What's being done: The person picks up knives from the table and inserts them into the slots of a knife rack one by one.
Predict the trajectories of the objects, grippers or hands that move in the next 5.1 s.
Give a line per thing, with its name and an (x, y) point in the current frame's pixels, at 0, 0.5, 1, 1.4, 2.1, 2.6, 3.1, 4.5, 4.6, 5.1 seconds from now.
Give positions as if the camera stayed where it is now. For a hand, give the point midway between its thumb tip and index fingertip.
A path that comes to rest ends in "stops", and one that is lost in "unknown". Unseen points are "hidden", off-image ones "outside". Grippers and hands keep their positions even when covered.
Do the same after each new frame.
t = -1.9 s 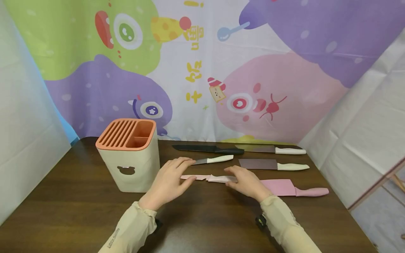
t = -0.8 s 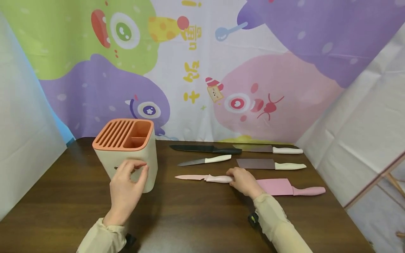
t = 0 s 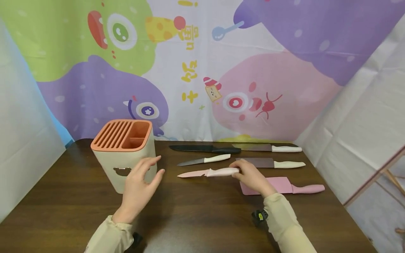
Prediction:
small pale pink knife: (206, 173) (205, 167) (201, 162) (201, 157) (201, 160) (200, 162) (199, 164) (191, 165) (189, 164) (184, 163)
left hand: (163, 162) (176, 162) (185, 160) (191, 156) (201, 148) (201, 147) (201, 147) (193, 147) (192, 147) (186, 145)
right hand: (228, 169) (224, 157) (215, 148) (212, 141) (201, 137) (200, 137) (200, 139) (201, 142) (200, 143) (205, 149)

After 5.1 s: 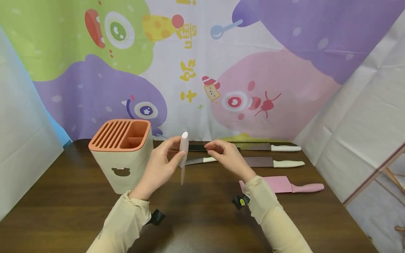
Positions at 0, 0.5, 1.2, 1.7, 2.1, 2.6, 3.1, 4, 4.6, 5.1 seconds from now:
small pale pink knife: (183, 162) (177, 157) (165, 142) (154, 131) (143, 125) (129, 118) (118, 117) (87, 107) (76, 106) (76, 105)
small cream-handled knife: (204, 160) (204, 160) (204, 160) (204, 160) (204, 159) (203, 159) (204, 160) (205, 157) (203, 169) (203, 171)
left hand: (185, 145) (179, 138) (163, 125) (148, 116) (136, 111) (119, 103) (104, 100) (72, 91) (61, 91) (62, 91)
right hand: (204, 148) (209, 150) (216, 153) (217, 155) (219, 160) (219, 161) (220, 162) (220, 157) (219, 160) (214, 174)

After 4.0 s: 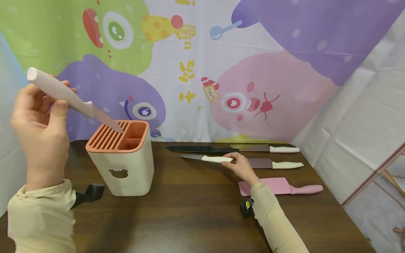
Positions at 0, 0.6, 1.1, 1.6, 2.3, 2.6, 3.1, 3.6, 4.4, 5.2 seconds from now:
small pale pink knife: (84, 108) (74, 106) (74, 105) (76, 106) (88, 113) (95, 121) (100, 126) stops
small cream-handled knife: (204, 158) (202, 170) (202, 172) (202, 171) (202, 171) (202, 168) (203, 165) (203, 163) (205, 160) (212, 164)
left hand: (69, 91) (58, 91) (58, 91) (62, 92) (81, 99) (88, 106) (96, 111) (97, 110) (97, 111) (104, 114)
right hand: (219, 159) (218, 162) (213, 175) (213, 180) (215, 178) (215, 174) (215, 167) (215, 163) (214, 151) (212, 147)

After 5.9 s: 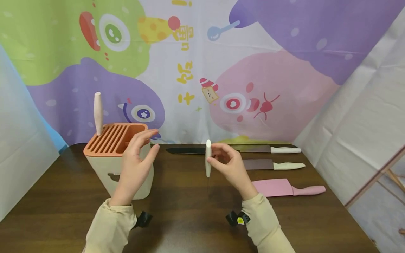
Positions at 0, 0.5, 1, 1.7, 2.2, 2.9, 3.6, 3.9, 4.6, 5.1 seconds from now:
small cream-handled knife: (208, 171) (204, 173) (199, 178) (196, 178) (194, 178) (188, 174) (179, 166) (176, 164) (159, 158) (147, 152)
left hand: (158, 137) (193, 152) (198, 160) (199, 161) (196, 161) (188, 156) (177, 149) (173, 147) (153, 143) (139, 137)
right hand: (206, 152) (202, 152) (198, 155) (198, 156) (199, 155) (202, 155) (217, 149) (218, 150) (215, 150) (213, 149)

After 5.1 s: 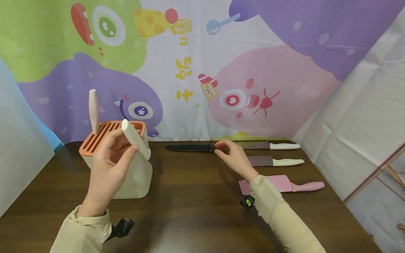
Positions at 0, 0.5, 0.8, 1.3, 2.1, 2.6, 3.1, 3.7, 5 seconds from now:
small cream-handled knife: (145, 152) (137, 146) (131, 140) (105, 130) (72, 124) (59, 121) (50, 122) (53, 126) (80, 138)
left hand: (137, 137) (124, 130) (114, 123) (81, 111) (37, 106) (26, 106) (20, 108) (30, 111) (72, 116)
right hand: (213, 147) (216, 144) (215, 142) (218, 144) (219, 150) (221, 153) (225, 153) (226, 152) (224, 150)

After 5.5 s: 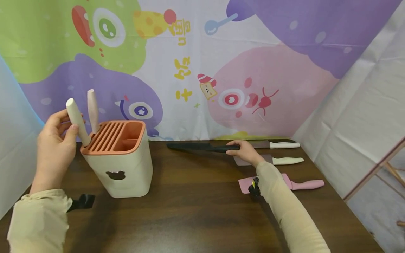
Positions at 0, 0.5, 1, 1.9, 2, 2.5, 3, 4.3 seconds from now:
long black knife: (205, 147) (207, 144) (207, 141) (207, 135) (207, 135) (208, 134) (210, 133) (213, 135)
left hand: (81, 117) (82, 118) (80, 121) (81, 126) (82, 127) (84, 128) (101, 127) (148, 128)
right hand: (223, 147) (224, 144) (224, 138) (221, 127) (222, 125) (222, 122) (222, 119) (213, 114)

